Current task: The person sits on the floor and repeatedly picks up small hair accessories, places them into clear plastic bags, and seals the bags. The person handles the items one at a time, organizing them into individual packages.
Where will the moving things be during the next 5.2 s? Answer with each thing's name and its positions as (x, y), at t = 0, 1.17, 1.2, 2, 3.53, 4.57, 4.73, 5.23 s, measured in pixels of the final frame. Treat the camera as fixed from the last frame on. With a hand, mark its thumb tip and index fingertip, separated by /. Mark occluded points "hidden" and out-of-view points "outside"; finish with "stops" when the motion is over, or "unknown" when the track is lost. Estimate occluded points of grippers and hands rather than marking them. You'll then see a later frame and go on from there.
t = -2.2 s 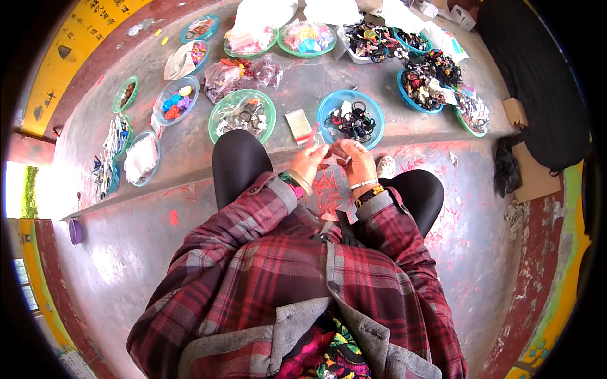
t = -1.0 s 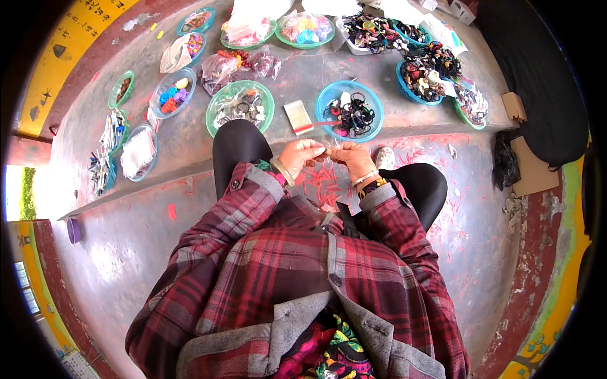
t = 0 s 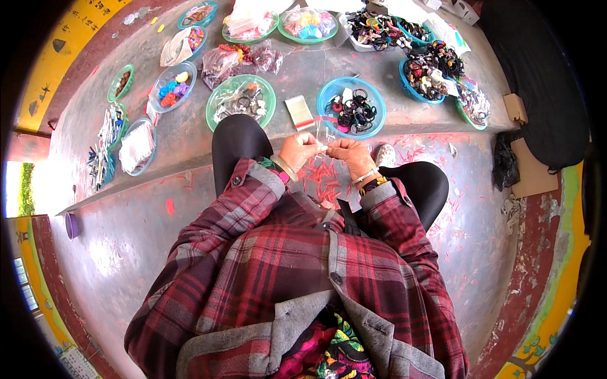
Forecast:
left hand: (324, 147)/(319, 148) (323, 139)/(319, 137) (325, 140)/(322, 139) (326, 142)/(331, 151) (322, 139)/(325, 142) (324, 143)/(322, 148) (325, 144)/(323, 149) (323, 138)/(324, 143)
right hand: (331, 149)/(328, 147) (339, 140)/(341, 141) (339, 139)/(342, 141) (337, 141)/(334, 141) (335, 144)/(334, 146) (331, 142)/(329, 142) (330, 142)/(329, 141) (329, 148)/(330, 150)

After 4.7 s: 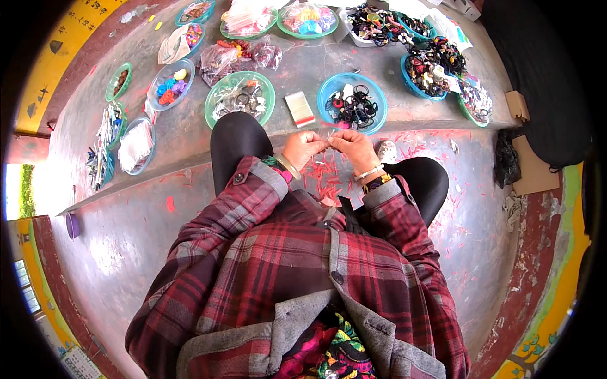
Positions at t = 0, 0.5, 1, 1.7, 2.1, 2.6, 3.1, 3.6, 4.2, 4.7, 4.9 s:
clear plastic bag with red strip: (327, 134) (325, 131) (326, 134) (334, 127) (325, 130) (323, 128) (320, 130) (324, 150) (321, 161) (330, 156) (333, 151)
left hand: (327, 142)/(324, 146) (324, 136)/(325, 141) (323, 141)/(326, 142) (319, 134)/(324, 139) (319, 132)/(331, 131) (314, 126)/(324, 127) (311, 125)/(321, 127) (315, 150)/(326, 152) (310, 162)/(320, 163) (318, 155)/(326, 157) (323, 153)/(330, 154)
right hand: (331, 139)/(330, 139) (330, 146)/(331, 147) (336, 139)/(335, 138) (343, 130)/(341, 133) (328, 147)/(328, 138) (339, 132)/(340, 130) (333, 143)/(334, 142) (338, 163)/(335, 160) (335, 162)/(332, 161) (338, 170)/(337, 172) (339, 165)/(339, 170)

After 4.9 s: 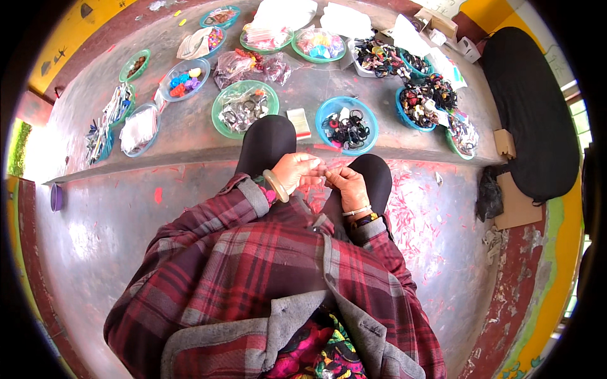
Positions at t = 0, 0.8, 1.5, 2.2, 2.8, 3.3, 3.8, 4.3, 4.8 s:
clear plastic bag with red strip: (325, 159) (321, 164) (320, 168) (321, 172) (321, 176) (319, 176) (312, 169) (309, 159) (304, 159)
left hand: (316, 159)/(321, 162) (313, 160)/(317, 162) (315, 173)/(318, 171) (314, 178)/(316, 179) (314, 180)/(320, 179) (306, 180)/(319, 176) (316, 178)/(323, 167) (307, 160)/(312, 163) (301, 156)/(305, 159)
right hand: (329, 173)/(329, 176) (331, 169)/(331, 156) (323, 176)/(325, 169) (323, 177)/(323, 178) (326, 179)/(322, 182) (325, 182)/(321, 180) (322, 178)/(318, 172) (318, 172)/(313, 143) (324, 156)/(318, 138)

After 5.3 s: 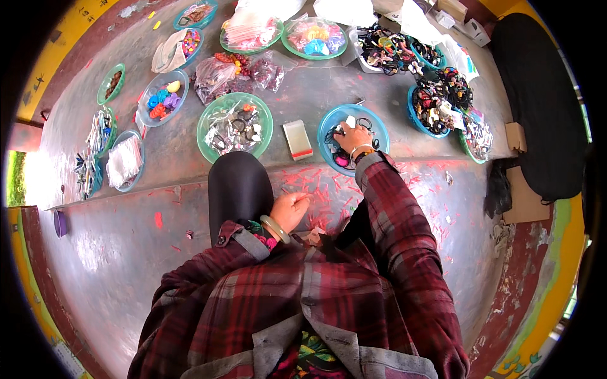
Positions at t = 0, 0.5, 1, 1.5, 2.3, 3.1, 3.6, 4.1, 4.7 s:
white hair accessory: (350, 122) (361, 121) (374, 119) (380, 128) (338, 178) (330, 185) (327, 192) (328, 192) (342, 191)
flat white hair clip: hidden hidden (381, 115) (388, 125) (351, 173) (340, 176) (331, 186) (330, 178) (348, 177)
left hand: (307, 198)/(309, 195) (308, 202)/(310, 199) (310, 200)/(311, 198) (311, 199)/(310, 201) (310, 196)/(319, 197) (314, 203)/(320, 199) (314, 198)/(318, 183) (319, 204)/(324, 185) (313, 201)/(319, 186)
right hand: (337, 136)/(345, 124) (354, 120)/(356, 118) (380, 124)/(390, 111) (388, 130)/(386, 129) (360, 174)/(359, 174) (343, 181)/(342, 175) (335, 191)/(332, 187) (329, 188)/(329, 170) (356, 180)/(352, 158)

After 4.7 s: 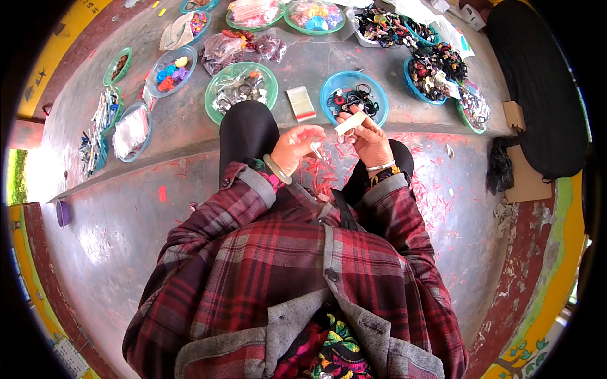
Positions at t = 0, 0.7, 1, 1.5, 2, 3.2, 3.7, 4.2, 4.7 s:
white hair accessory: (345, 137) (336, 147) (328, 147) (334, 145) (332, 144) (333, 150) (337, 138) (327, 144) (330, 149)
flat white hair clip: (350, 123) (337, 133) (332, 129) (328, 136) (331, 137) (333, 142) (334, 125) (325, 129) (335, 140)
left hand: (318, 144)/(323, 131) (321, 148)/(330, 142) (320, 147)/(330, 141) (317, 146)/(325, 139) (317, 146)/(323, 140) (322, 155)/(330, 149) (317, 141)/(322, 140) (316, 141)/(323, 135) (322, 150)/(328, 148)
right hand: (358, 124)/(353, 107) (343, 139)/(333, 121) (342, 138)/(338, 119) (336, 149)/(331, 129) (341, 134)/(332, 132) (338, 139)/(329, 141) (343, 139)/(340, 131) (335, 145)/(331, 136) (335, 143)/(331, 140)

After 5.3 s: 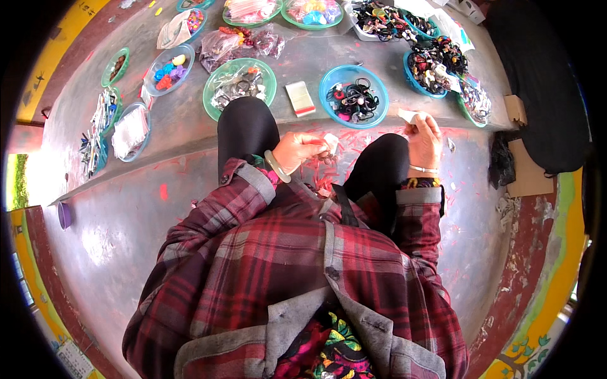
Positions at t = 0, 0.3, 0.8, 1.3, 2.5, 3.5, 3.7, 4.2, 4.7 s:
clear plastic bag with red strip: (321, 150) (318, 148) (327, 162) (322, 150) (316, 157) (319, 151) (321, 152) (321, 148) (319, 148)
white hair accessory: (329, 145) (328, 139) (327, 141) (356, 134) (332, 141) (352, 141) (344, 155) hidden hidden
left hand: (322, 147)/(327, 146) (316, 138)/(323, 137) (320, 142)/(327, 142) (318, 145)/(322, 148) (320, 151)/(326, 150) (314, 147)/(323, 144) (312, 147)/(321, 143) (315, 151)/(320, 137) (307, 151)/(318, 142)
right hand: (420, 118)/(417, 115) (419, 137)/(422, 130) (336, 144)/(330, 139) (362, 132)/(357, 135) (335, 145)/(335, 136) (353, 146)/(349, 141) (347, 148)/(343, 151) (324, 155)/(327, 154) (329, 153)/(331, 155)

